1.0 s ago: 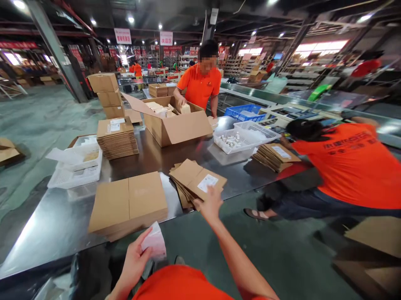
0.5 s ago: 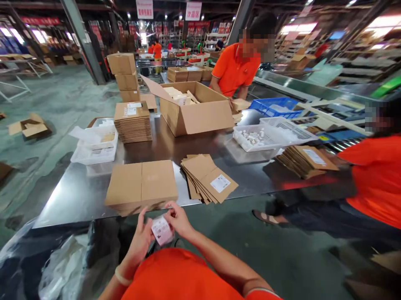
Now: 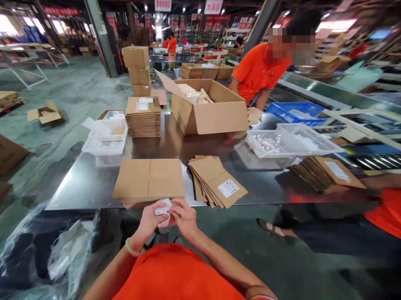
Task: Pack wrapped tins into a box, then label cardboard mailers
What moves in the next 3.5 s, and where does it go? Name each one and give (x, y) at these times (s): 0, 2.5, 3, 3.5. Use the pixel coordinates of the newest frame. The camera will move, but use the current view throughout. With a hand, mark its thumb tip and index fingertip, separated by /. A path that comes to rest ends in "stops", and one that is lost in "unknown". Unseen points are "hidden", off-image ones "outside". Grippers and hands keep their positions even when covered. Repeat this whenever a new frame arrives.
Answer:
strip of shipping labels: (164, 212) (160, 220) (157, 227) (162, 220)
flat cardboard mailer: (149, 178) (215, 164) (218, 182) (218, 182)
left hand: (170, 219)/(168, 208) (160, 217)/(161, 210) (151, 210)/(150, 205) (167, 216)/(163, 208)
right hand: (172, 210)/(168, 213) (220, 171)/(219, 172) (166, 238)/(169, 236) (163, 211)/(163, 210)

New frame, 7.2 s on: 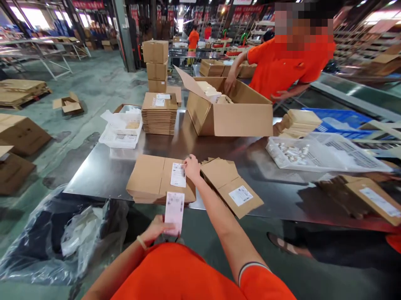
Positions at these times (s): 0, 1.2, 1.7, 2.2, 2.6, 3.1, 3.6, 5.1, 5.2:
strip of shipping labels: (174, 213) (160, 216) (172, 221) (167, 226) (171, 218) (172, 208) (174, 206) (168, 210) (169, 211)
flat cardboard mailer: (162, 177) (162, 175) (195, 181) (231, 186) (231, 186) (231, 186) (231, 186) hidden hidden
white shipping label: (179, 175) (177, 171) (205, 181) (237, 193) (237, 193) (237, 193) (237, 193) hidden hidden
left hand: (177, 228)/(177, 222) (161, 203)/(164, 188) (175, 224)/(176, 210) (156, 201)/(159, 201) (177, 215)/(175, 206) (173, 209)/(175, 199) (180, 216)/(179, 207) (166, 209)/(172, 196) (167, 210)/(174, 198)
right hand: (184, 164)/(184, 158) (187, 176)/(189, 176) unknown

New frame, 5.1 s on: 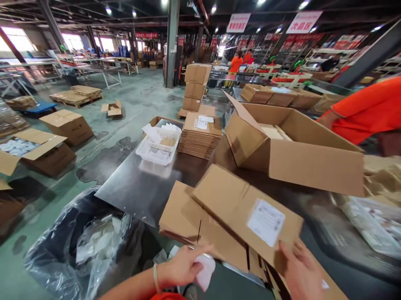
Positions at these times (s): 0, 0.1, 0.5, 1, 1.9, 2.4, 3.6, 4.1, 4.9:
strip of shipping labels: (204, 269) (206, 272) (201, 275) (195, 278) (220, 269) (219, 267) (199, 272) (202, 274) (203, 297)
flat cardboard mailer: (199, 223) (199, 223) (199, 223) (199, 223) (199, 223) (199, 223) (196, 216) (215, 207) (295, 256)

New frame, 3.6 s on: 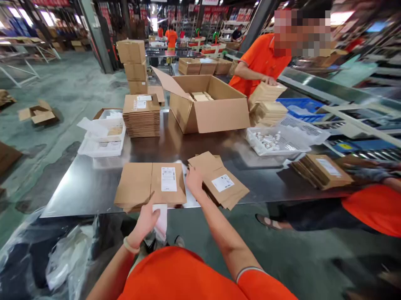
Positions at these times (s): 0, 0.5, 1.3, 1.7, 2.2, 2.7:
strip of shipping labels: (160, 222) (160, 221) (163, 234) (165, 222) (170, 216) (163, 229)
flat cardboard mailer: (151, 184) (162, 170) (217, 177) stops
white shipping label: hidden hidden hidden (163, 211) (169, 181) (226, 182)
left hand: (157, 211)/(156, 196) (161, 213)/(161, 201) (157, 221)/(155, 211) (169, 218)/(166, 209) (175, 221)/(173, 217) (162, 228)/(163, 223)
right hand: (184, 172)/(184, 170) (192, 177)/(194, 173) (165, 227)/(165, 217) (168, 212)/(168, 214) (174, 172)/(173, 176) (157, 177)/(159, 163)

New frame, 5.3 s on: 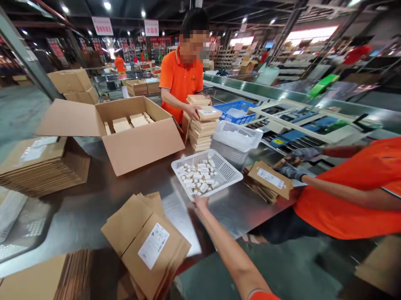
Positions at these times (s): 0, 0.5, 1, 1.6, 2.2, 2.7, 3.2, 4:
flat cardboard mailer: (28, 282) (28, 282) (28, 282) (28, 282) (28, 282) outside (73, 252) hidden
white shipping label: hidden hidden hidden outside (50, 283) (35, 293) (113, 239) (130, 259)

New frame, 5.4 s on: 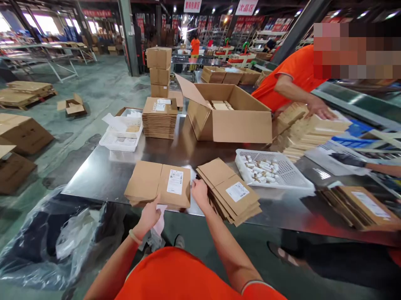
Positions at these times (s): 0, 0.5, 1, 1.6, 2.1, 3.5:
strip of shipping labels: (160, 220) (161, 224) (160, 223) (161, 224) (168, 218) (163, 234)
flat cardboard mailer: (159, 183) (192, 168) (230, 185) stops
left hand: (160, 212)/(161, 196) (162, 213)/(165, 205) (159, 217)/(155, 203) (166, 223)/(165, 213) (169, 215)/(170, 205) (167, 238)/(168, 228)
right hand: (192, 182)/(191, 181) (214, 182)/(216, 179) (167, 234)/(168, 231) (163, 217)/(166, 216) (172, 209)/(171, 209) (167, 176)/(172, 164)

